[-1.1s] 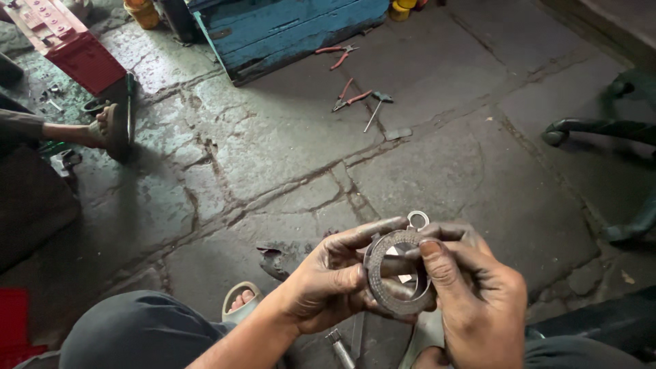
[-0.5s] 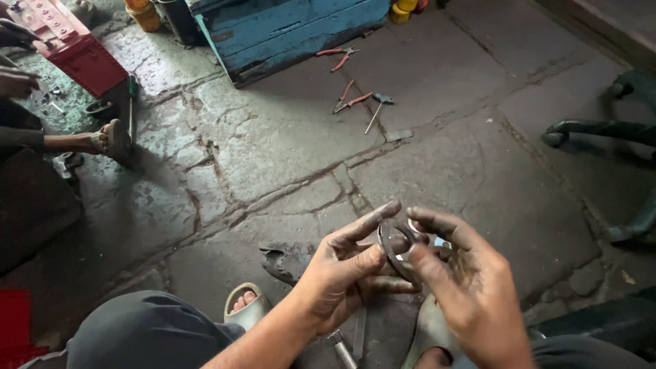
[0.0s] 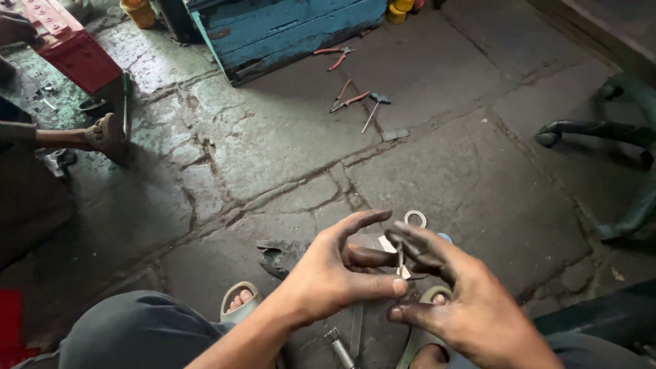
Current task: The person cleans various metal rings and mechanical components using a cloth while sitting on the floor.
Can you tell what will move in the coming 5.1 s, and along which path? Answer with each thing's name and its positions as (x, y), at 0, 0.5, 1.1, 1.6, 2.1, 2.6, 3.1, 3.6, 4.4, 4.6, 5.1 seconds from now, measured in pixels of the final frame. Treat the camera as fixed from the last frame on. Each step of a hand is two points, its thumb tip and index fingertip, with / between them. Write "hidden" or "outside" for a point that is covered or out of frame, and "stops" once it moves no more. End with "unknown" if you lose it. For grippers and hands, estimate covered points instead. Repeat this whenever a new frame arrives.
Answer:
dark metal ring with tabs: (400, 266) (393, 266) (393, 257) (390, 267) (389, 267) (389, 267) (384, 266) (390, 268) (624, 172) (540, 146) (475, 229)
left hand: (398, 286)/(388, 214) (390, 297)/(379, 215) (379, 266)/(397, 218) (365, 242)/(392, 225) (362, 241)/(390, 222) (356, 231)/(390, 218) (352, 238)/(385, 206) (383, 264)/(358, 190) (326, 186)/(309, 150) (267, 184)/(271, 151) (224, 246)/(216, 231)
right hand: (398, 314)/(395, 231) (395, 305)/(387, 243) (390, 287)/(413, 207) (378, 309)/(446, 194) (365, 310)/(443, 197) (378, 312)/(440, 198) (366, 315)/(422, 205) (379, 306)/(391, 229) (572, 204)/outside (522, 152)/(551, 78) (468, 247)/(477, 212)

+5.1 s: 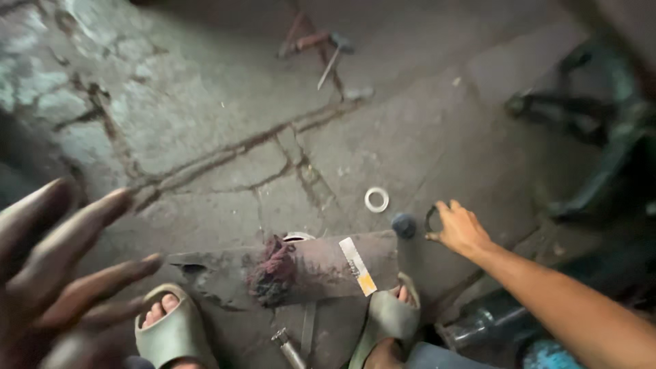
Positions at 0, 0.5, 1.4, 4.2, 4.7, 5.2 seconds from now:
dark metal ring with tabs: (435, 221) (419, 210) hidden (434, 272) stops
left hand: (150, 253)/(140, 229) (186, 303)/(176, 307) (186, 305)/(179, 301) (316, 288)/(316, 276) (352, 329)/(343, 290) (286, 309)/(272, 283)
right hand: (427, 239)/(438, 204) (410, 222)/(429, 200) (407, 244)/(427, 222) unknown

